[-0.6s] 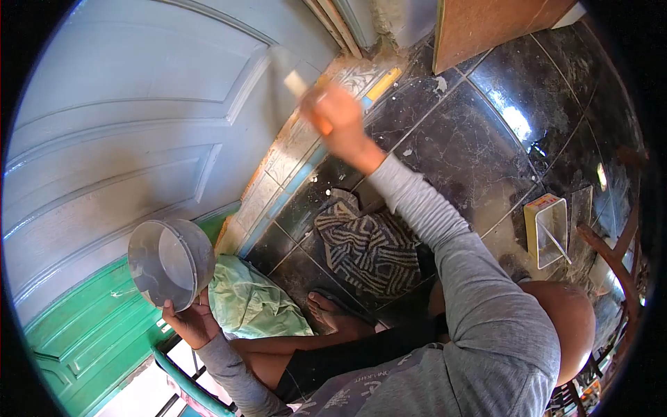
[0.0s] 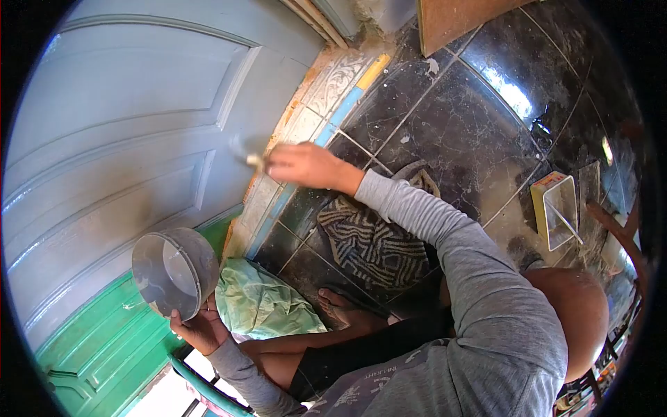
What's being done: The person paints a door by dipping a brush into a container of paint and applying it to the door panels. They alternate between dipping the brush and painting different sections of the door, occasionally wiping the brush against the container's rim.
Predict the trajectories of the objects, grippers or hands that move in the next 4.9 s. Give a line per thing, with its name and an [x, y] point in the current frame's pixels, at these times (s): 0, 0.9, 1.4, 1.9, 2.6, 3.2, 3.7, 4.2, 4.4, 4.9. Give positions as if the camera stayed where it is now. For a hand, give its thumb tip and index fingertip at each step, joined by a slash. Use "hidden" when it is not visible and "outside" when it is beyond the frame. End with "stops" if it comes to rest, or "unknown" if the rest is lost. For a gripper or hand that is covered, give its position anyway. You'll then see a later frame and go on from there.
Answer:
orange-handled paintbrush: [261, 163] [308, 71] [283, 135] [288, 141] [309, 103] [255, 170] [203, 302] [196, 297] [213, 302] [226, 199]
gray plastic paint container: [174, 272] [170, 279] [171, 274] [170, 276] [170, 278] [181, 279] [220, 279] [216, 286] [220, 286] [185, 297]
left hand: [171, 313]/[169, 287] [170, 317]/[168, 292] [170, 315]/[168, 289] [170, 315]/[167, 290] [169, 320]/[167, 293] [179, 318]/[175, 296] [215, 317]/[183, 291] [213, 322]/[183, 299] [215, 322]/[185, 299] [186, 332]/[177, 313]
right hand: [280, 161]/[281, 158] [312, 81]/[317, 75] [292, 140]/[294, 130] [296, 143]/[301, 137] [304, 119]/[309, 114] [259, 170]/[263, 164] [216, 304]/[200, 300] [206, 303]/[195, 297] [219, 298]/[206, 295] [227, 186]/[231, 182]

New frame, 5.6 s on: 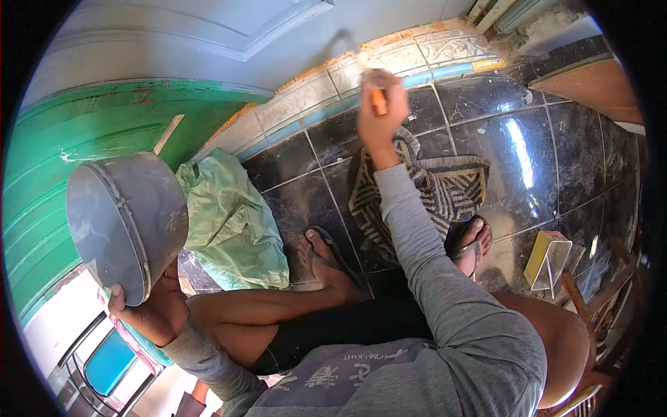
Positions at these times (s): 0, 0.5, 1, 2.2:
orange-handled paintbrush: [367, 71] [357, 61] [380, 67] [364, 77]
right hand: [360, 82]/[367, 81] [348, 75]/[354, 77] [364, 79]/[371, 81] [356, 81]/[362, 81]

